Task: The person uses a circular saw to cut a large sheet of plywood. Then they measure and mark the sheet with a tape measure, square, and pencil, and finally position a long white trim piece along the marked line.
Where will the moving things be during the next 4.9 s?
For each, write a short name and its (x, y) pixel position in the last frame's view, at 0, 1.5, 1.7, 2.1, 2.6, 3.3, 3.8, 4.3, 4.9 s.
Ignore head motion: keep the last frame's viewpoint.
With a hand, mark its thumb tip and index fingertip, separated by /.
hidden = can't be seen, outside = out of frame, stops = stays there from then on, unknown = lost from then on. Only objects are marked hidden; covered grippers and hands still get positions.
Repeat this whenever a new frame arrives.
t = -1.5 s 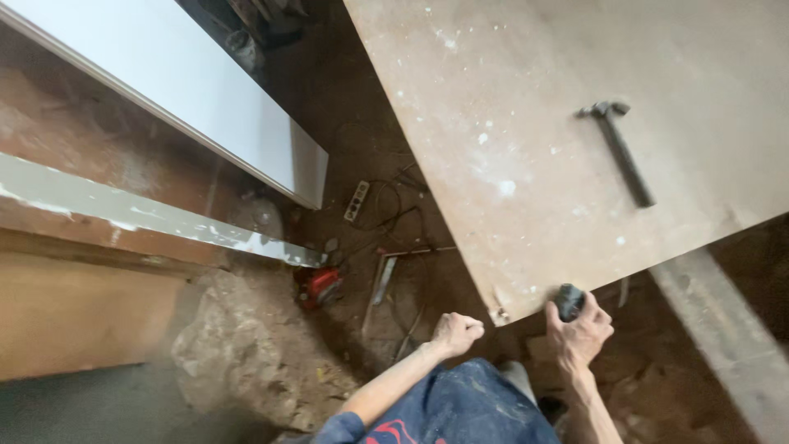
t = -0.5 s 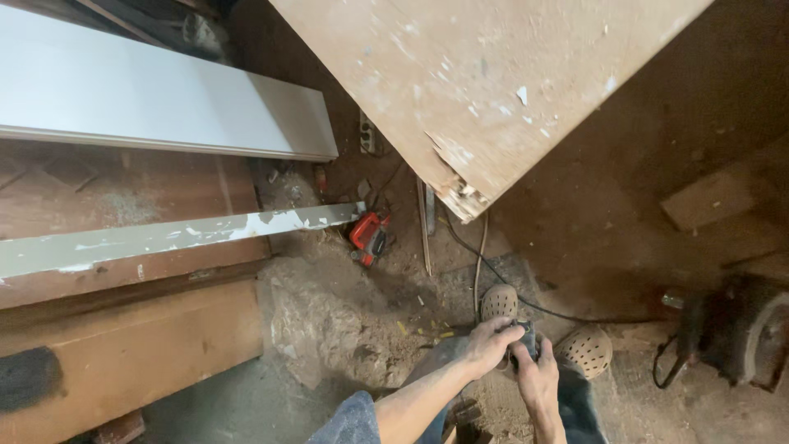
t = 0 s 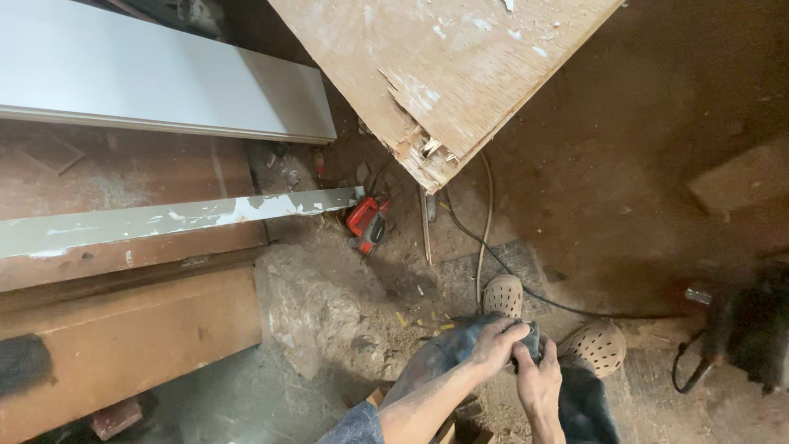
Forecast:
black and yellow tape measure: (526, 340) (342, 394) (362, 421) (286, 355) (254, 294) (244, 212) (397, 216) (414, 252) (416, 240)
steel try square with red handle: (430, 205) (430, 205) (430, 205) (430, 205) (430, 205) (430, 205) (430, 205) (430, 205) (431, 182)
left hand: (523, 329)/(525, 328) (266, 388)/(323, 338) (295, 394)/(335, 326) (233, 366)/(271, 340) (204, 285)/(241, 286) (156, 200)/(244, 204) (307, 260)/(330, 253) (376, 292)/(398, 288) (369, 283)/(394, 281)
right hand: (521, 346)/(536, 336) outside/(319, 424) outside/(305, 419) (149, 284)/(166, 280) (145, 242)/(187, 221) (197, 172)/(209, 206) (376, 193)/(381, 207) (396, 237)/(405, 244) (429, 206)/(444, 196)

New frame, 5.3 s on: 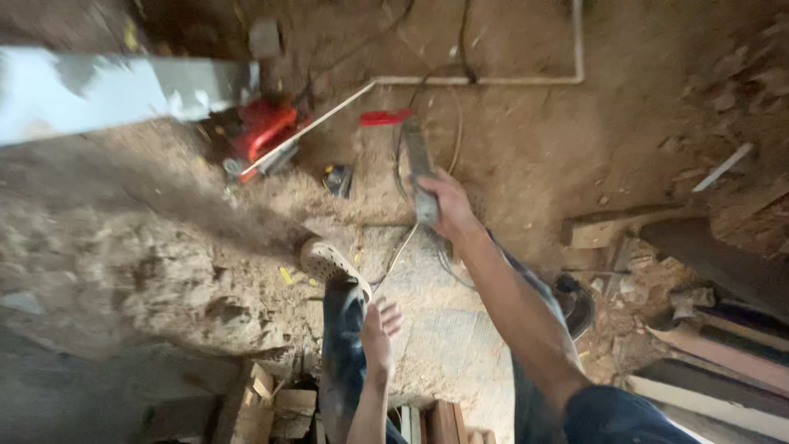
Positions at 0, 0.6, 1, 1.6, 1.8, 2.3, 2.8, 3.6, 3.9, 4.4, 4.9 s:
steel try square with red handle: (417, 160) outside (441, 352) (380, 228) (371, 214) (416, 244) hidden hidden hidden hidden outside
thin jointed wooden strips: (478, 80) (478, 80) (478, 80) (478, 80) (486, 82) (510, 54) hidden hidden outside outside outside
left hand: (370, 307)/(382, 298) (536, 393)/(547, 361) (451, 318)/(432, 315) (392, 243)/(376, 248) (381, 237)/(365, 244) (408, 237)/(398, 242) (560, 102)/outside unknown
right hand: (423, 180)/(418, 173) (576, 441)/(547, 418) (512, 183)/(507, 186) (394, 106)/(385, 80) (373, 95)/(366, 75) (447, 68)/(447, 53) unknown

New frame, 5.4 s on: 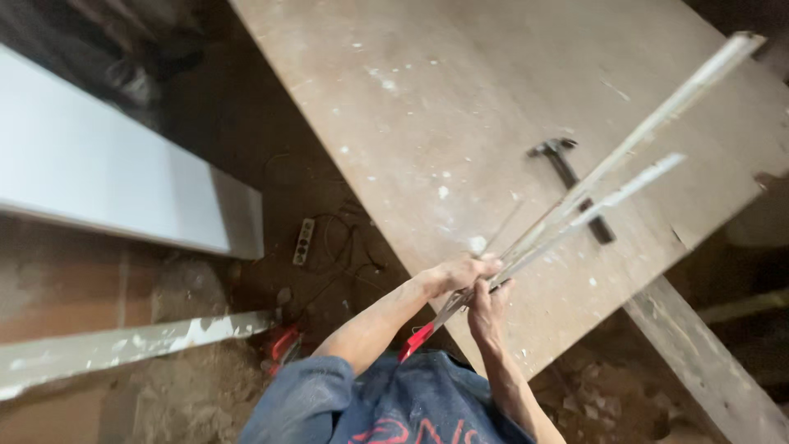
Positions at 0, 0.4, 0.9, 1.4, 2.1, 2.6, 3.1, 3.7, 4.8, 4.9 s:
steel try square with red handle: (459, 296) (427, 265) (421, 282) (443, 300) (421, 289) (397, 292) (367, 329) (478, 259) (434, 303) (462, 294)
thin jointed wooden strips: (604, 166) (715, 96) hidden hidden hidden hidden hidden hidden hidden hidden
large plywood sheet: (530, 136) (530, 136) (530, 136) (518, 209) (452, 218) (506, 250) stops
left hand: (501, 263)/(510, 266) (445, 244)/(446, 242) (442, 261)/(440, 264) (468, 296)/(461, 297) (442, 284)/(438, 287) (414, 287)/(413, 290) (372, 312)/(374, 313) (431, 269)/(413, 266) (370, 291)/(366, 286) (381, 300)/(379, 292)
right hand: (482, 279)/(493, 272) (729, 105)/outside (542, 345)/(534, 347) (526, 345)/(509, 356) (522, 347)/(512, 362) (505, 327)/(539, 318) (429, 331)/(424, 317) (523, 319)/(515, 315) (478, 353)/(484, 362) (489, 319)/(499, 329)

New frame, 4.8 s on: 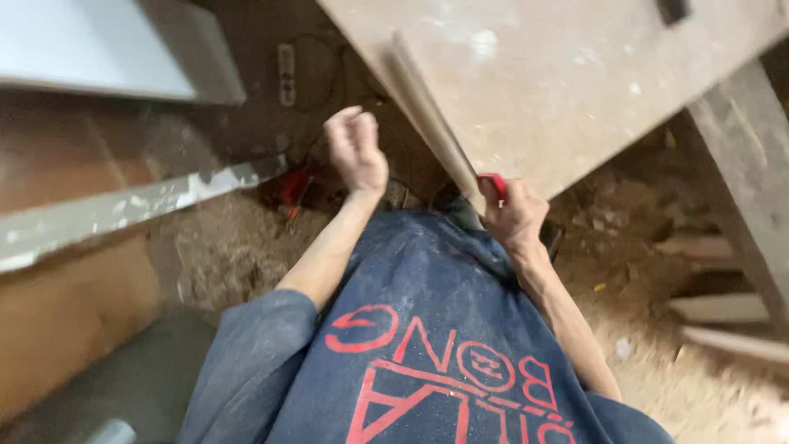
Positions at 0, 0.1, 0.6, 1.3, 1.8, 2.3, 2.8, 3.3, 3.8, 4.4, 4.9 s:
steel try square with red handle: (444, 130) (481, 114) outside (260, 203) (261, 222) (315, 204) (349, 277) (273, 305) (255, 295) (228, 271) (242, 253)
left hand: (362, 123)/(357, 116) (376, 132)/(372, 123) (358, 201)/(357, 199) (293, 212)/(299, 216) (293, 219)/(301, 227) (305, 231)/(316, 230) (346, 301)/(360, 296) (285, 327)/(296, 314) (217, 314)/(234, 314) (181, 274)/(178, 281) (201, 258)/(199, 265)
right hand: (496, 184)/(503, 193) (514, 143)/(525, 155) (506, 5)/(508, 16) (259, 218)/(280, 213) (254, 214)/(269, 215) (340, 193)/(339, 195) (390, 282)/(387, 282) (309, 330)/(309, 330) (268, 282)/(264, 288) (384, 339)/(376, 341) (340, 307)/(336, 308)

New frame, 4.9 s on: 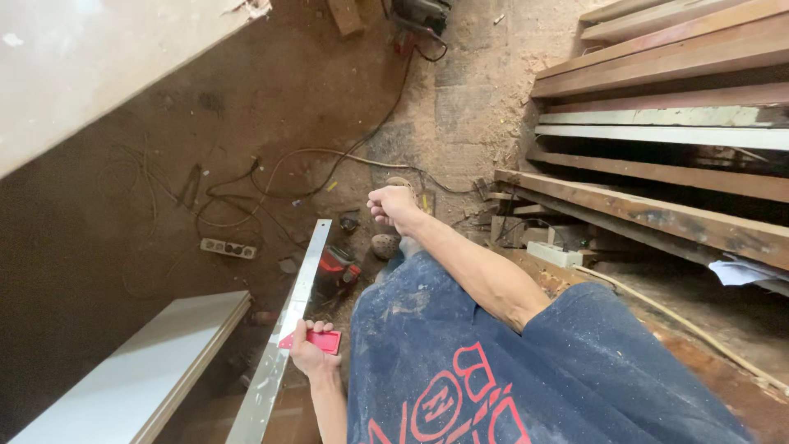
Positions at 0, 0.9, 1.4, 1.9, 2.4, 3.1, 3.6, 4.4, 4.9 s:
steel try square with red handle: (303, 286) (209, 212) (164, 310) (20, 330) outside outside outside outside outside
left hand: (297, 324)/(304, 327) (225, 253)/(228, 260) (181, 314)/(189, 310) (63, 351)/(72, 344) outside outside outside outside outside
right hand: (371, 197)/(370, 201) (195, 139)/(194, 142) (98, 152)/(108, 153) outside outside outside outside outside outside

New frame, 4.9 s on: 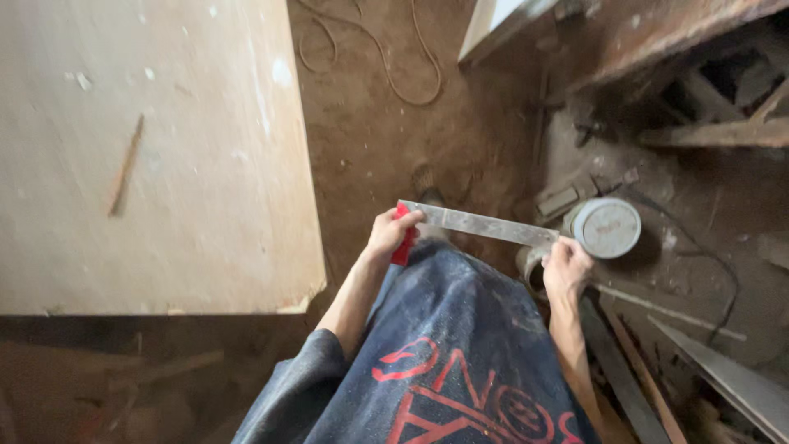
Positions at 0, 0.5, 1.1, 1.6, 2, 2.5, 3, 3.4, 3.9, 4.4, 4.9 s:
steel try square with red handle: (469, 223) (410, 86) (322, 36) (283, 41) (280, 53) outside outside outside outside outside outside
large plywood sheet: (148, 154) (148, 154) (148, 154) (183, 72) (183, 47) outside outside outside outside hidden hidden
left hand: (420, 213)/(418, 219) (360, 125)/(368, 131) (296, 189)/(320, 181) (296, 207)/(298, 197) (286, 203)/(292, 187) (412, 13)/(391, 7) outside outside outside outside outside
right hand: (560, 244)/(554, 242) (443, 139)/(441, 143) (310, 64)/(332, 79) (285, 73)/(303, 68) (296, 77)/(310, 77) outside outside outside outside outside outside

